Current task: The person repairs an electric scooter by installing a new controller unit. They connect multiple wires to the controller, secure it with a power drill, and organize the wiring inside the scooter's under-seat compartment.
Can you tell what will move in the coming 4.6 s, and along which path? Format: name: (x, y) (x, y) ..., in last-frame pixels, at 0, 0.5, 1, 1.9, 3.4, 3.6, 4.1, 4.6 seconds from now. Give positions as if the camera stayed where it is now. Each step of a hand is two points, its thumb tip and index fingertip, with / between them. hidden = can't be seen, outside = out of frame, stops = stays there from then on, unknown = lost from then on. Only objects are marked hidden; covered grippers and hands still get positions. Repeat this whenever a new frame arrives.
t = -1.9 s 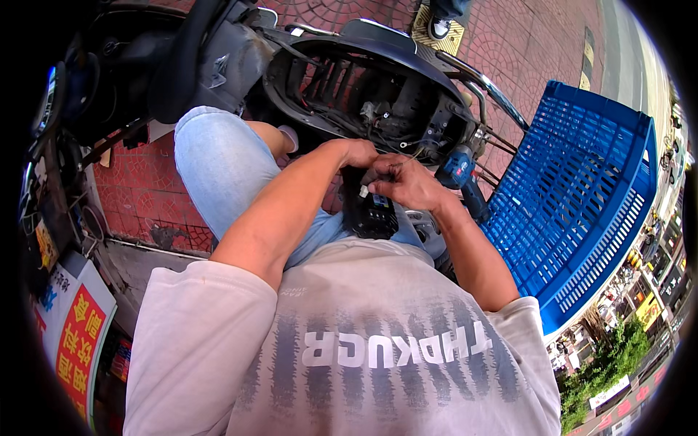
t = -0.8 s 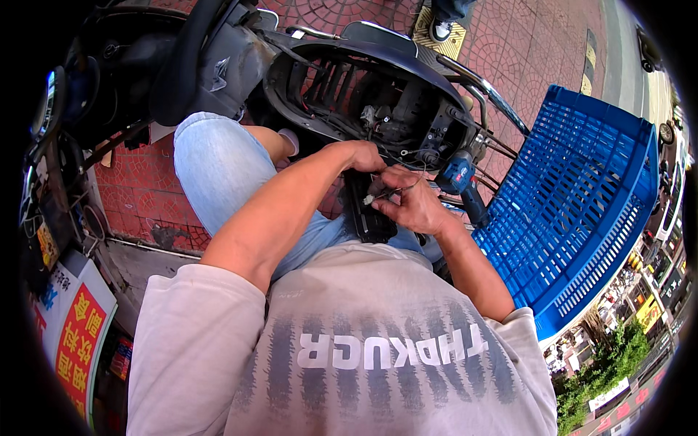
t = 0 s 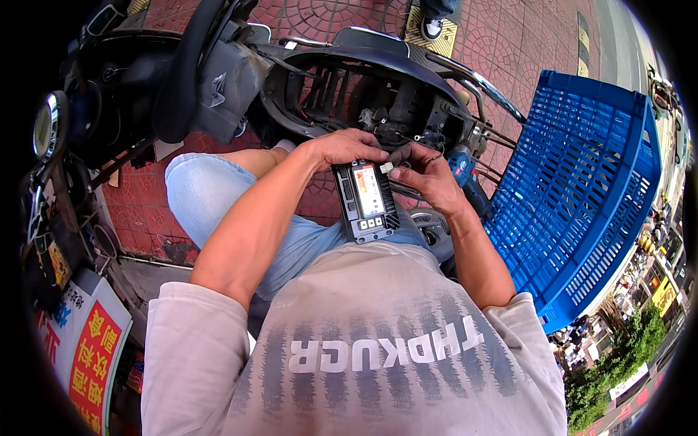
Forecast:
wire lead with white connector: (387, 167) (376, 185) (371, 201) (373, 200) (366, 202) (367, 194) (362, 193) (358, 192)
left hand: (385, 156)/(383, 160) (375, 157)/(379, 162) (376, 161)/(379, 163) (381, 162)/(378, 163) (381, 166)/(376, 168) (375, 160)/(370, 160) (363, 155)/(361, 158) (358, 155)/(351, 159)
right hand: (393, 173)/(390, 164) (385, 191)/(381, 181) (380, 207)/(379, 192) (382, 208)/(379, 195) (373, 209)/(371, 200) (381, 201)/(377, 190) (389, 188)/(388, 176) (374, 191)/(374, 183)

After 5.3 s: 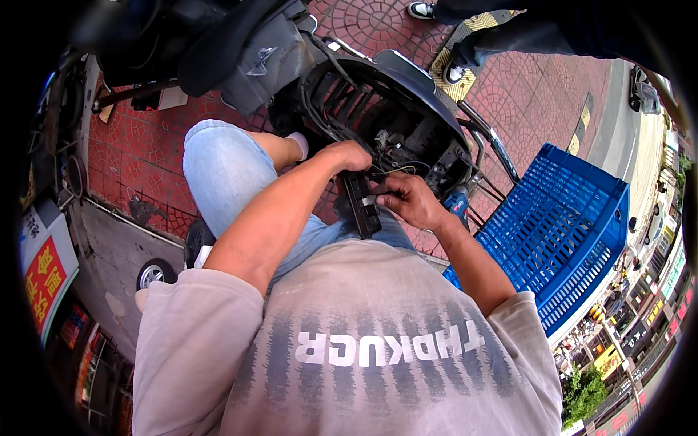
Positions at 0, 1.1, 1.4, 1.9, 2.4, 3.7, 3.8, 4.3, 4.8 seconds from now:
black controller unit: (359, 203) (359, 203) (366, 200) (362, 195) (362, 178) (364, 193) (365, 193) (362, 194) (359, 192)
wire lead with white connector: (369, 201) (369, 204) (370, 206) (366, 196) (367, 186) (368, 192) (370, 185) (370, 174) (370, 172)
left hand: (368, 169)/(356, 166) (374, 167)/(370, 169) (367, 152)/(381, 165) (364, 149)/(375, 158) (353, 137)/(364, 145) (366, 144)/(375, 155) (369, 148)/(381, 160) (369, 160)/(384, 172) (368, 158)/(382, 176)
right hand: (380, 201)/(379, 194) (379, 210)/(374, 199) (379, 209)/(376, 200) (370, 208)/(365, 198) (397, 195)/(398, 184) (380, 199)/(377, 185) (381, 194)/(379, 180) (378, 176)/(383, 172) (374, 177)/(378, 168)

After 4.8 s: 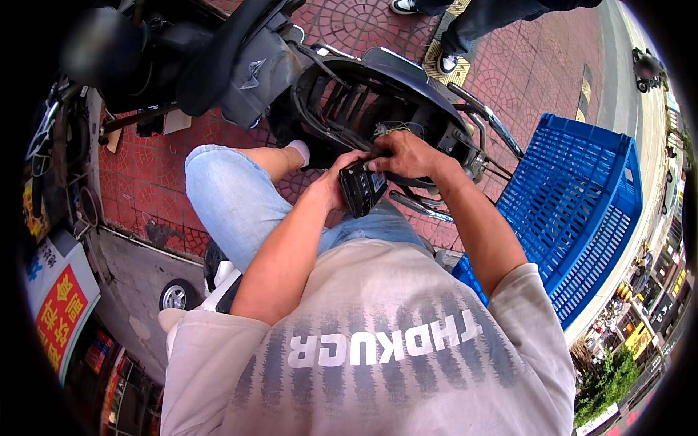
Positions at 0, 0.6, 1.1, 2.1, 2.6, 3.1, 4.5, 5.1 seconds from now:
black controller unit: (362, 186) (360, 187) (362, 184) (362, 182) (363, 183) (361, 185) (357, 172) (359, 161)
wire lead with white connector: (370, 165) (370, 167) (372, 164) (371, 161) (371, 161) (369, 163) (356, 171) (364, 181)
left hand: (367, 152)/(383, 168) (370, 152)/(379, 168) (369, 149)/(380, 165) (364, 145)/(373, 160) (367, 143)/(375, 158) (364, 145)/(375, 156) (348, 149)/(368, 150) (341, 147)/(359, 148)
right hand: (374, 168)/(378, 160) (383, 173)/(379, 165) (381, 166)/(379, 164) (382, 159)/(388, 159) (377, 163)/(377, 160) (384, 163)/(382, 158) (397, 157)/(390, 136) (388, 187)/(384, 179)

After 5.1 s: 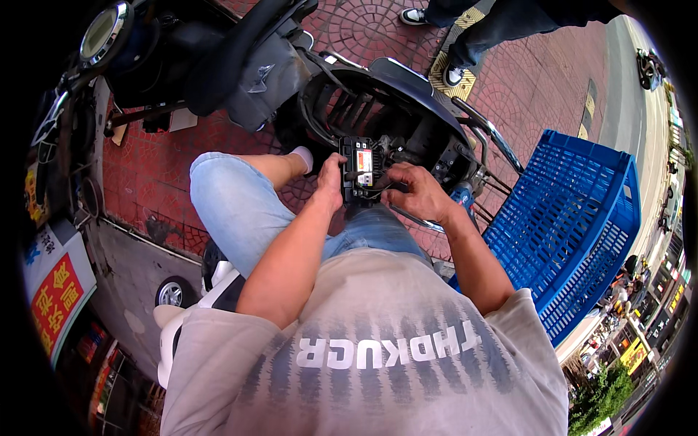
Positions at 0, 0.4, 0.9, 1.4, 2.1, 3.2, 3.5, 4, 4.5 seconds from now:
black controller unit: (361, 170) (366, 180) (372, 200) (373, 182) hidden hidden hidden hidden hidden
small clear plastic bag: (262, 80) (262, 80) (266, 80) (388, 106) (401, 155) (362, 113) (356, 130) (338, 131) (344, 138)
left hand: (344, 156)/(362, 157) (359, 157)/(367, 163) (361, 183)/(366, 180) (371, 164)/(361, 167) (357, 124)/(368, 133) (353, 110)/(369, 92) (313, 124)/(358, 92) (306, 94)/(343, 95) (320, 96)/(361, 95)
right hand: (388, 197)/(385, 190) (361, 137)/(368, 130) (267, 89)/(282, 91) (403, 117)/(402, 118) (417, 170)/(414, 161) (424, 89)/(384, 103) (382, 117)/(372, 113) (376, 143)/(373, 118) (372, 140)/(377, 126)

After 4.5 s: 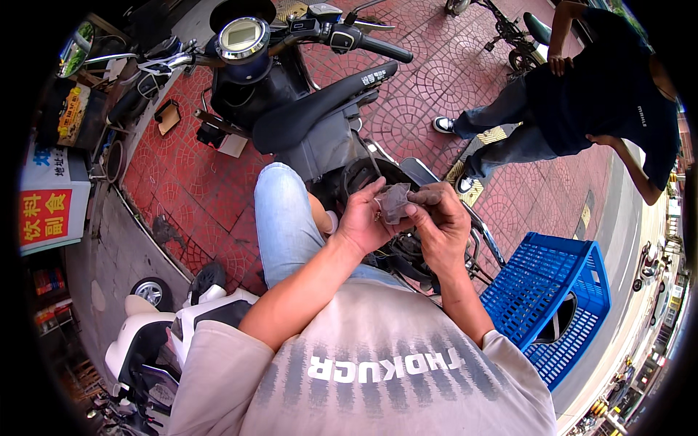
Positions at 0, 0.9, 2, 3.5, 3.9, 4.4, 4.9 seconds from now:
small clear plastic bag: (394, 203) (398, 206) (413, 196) (420, 240) (529, 345) hidden hidden
small metal screws: hidden (382, 221) (373, 210) hidden (468, 286) (419, 233) (402, 225)
left hand: (375, 175)/(402, 183) (386, 182)/(399, 197) (380, 182)/(394, 192) (421, 207)/(414, 240) (493, 272)/(466, 288) (434, 228)/(444, 233) (413, 205)/(432, 221)
right hand: (406, 210)/(412, 202) (412, 208)/(416, 198) (407, 191)/(416, 191) (422, 244)/(433, 243) (530, 333)/(530, 338) (536, 361)/(531, 362) (567, 352)/(570, 349)

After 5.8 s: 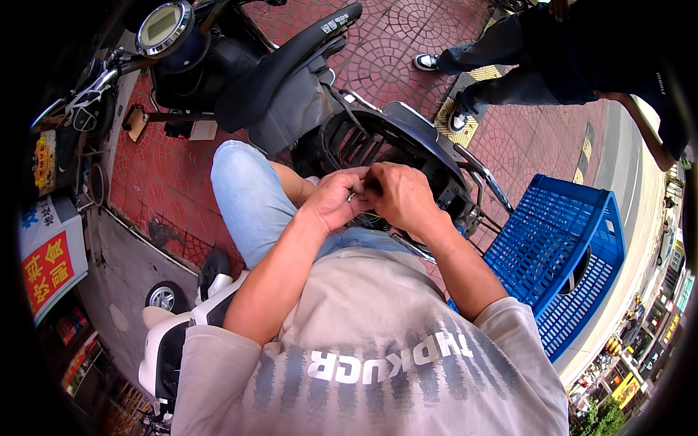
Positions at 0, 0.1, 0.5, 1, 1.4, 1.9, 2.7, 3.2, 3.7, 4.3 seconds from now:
black controller unit: hidden hidden hidden hidden hidden (380, 190) (340, 179) stops
left hand: (360, 188)/(383, 173) (356, 185)/(375, 175) (339, 199)/(338, 206) (350, 202)/(350, 204) (348, 187)/(351, 185) (379, 206)/(381, 196) (339, 186)/(335, 194) (337, 197)/(336, 203) stops
right hand: (374, 195)/(378, 184) (380, 192)/(387, 183) (374, 195)/(386, 192) (367, 196)/(378, 191) (376, 177)/(388, 177) (366, 159)/(373, 162) (392, 139)/(399, 144) (377, 163)/(376, 171) (382, 168)/(380, 174) (366, 181)/(369, 185)

